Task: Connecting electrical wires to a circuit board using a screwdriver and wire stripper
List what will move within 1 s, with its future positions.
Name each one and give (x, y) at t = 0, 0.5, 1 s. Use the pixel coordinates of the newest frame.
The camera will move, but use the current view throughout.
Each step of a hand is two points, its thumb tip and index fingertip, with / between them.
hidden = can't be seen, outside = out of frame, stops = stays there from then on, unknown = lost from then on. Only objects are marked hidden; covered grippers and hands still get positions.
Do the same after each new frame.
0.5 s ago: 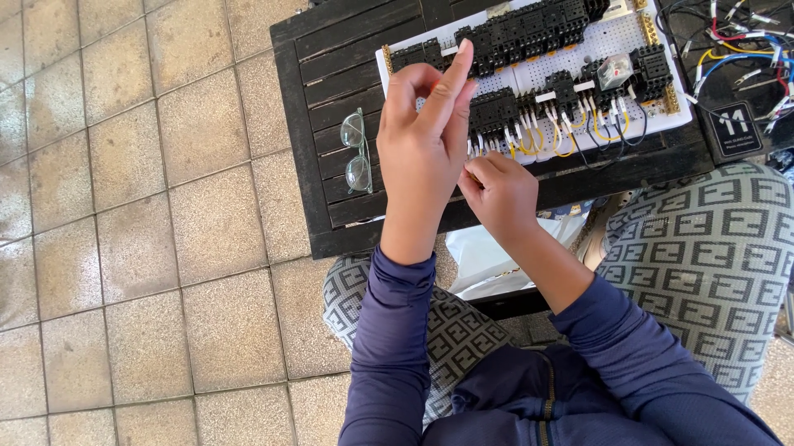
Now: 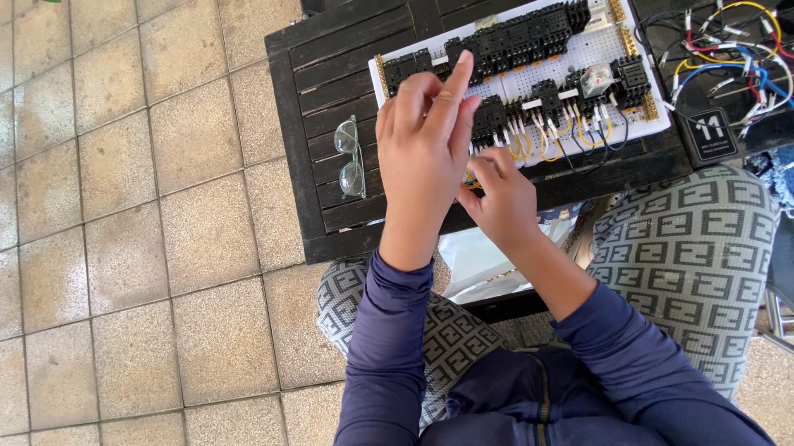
left hand: (471, 97)/(464, 58) (482, 83)/(450, 110) (493, 84)/(483, 44)
right hand: (461, 180)/(470, 169) (543, 248)/(540, 240) (532, 271)/(527, 271)

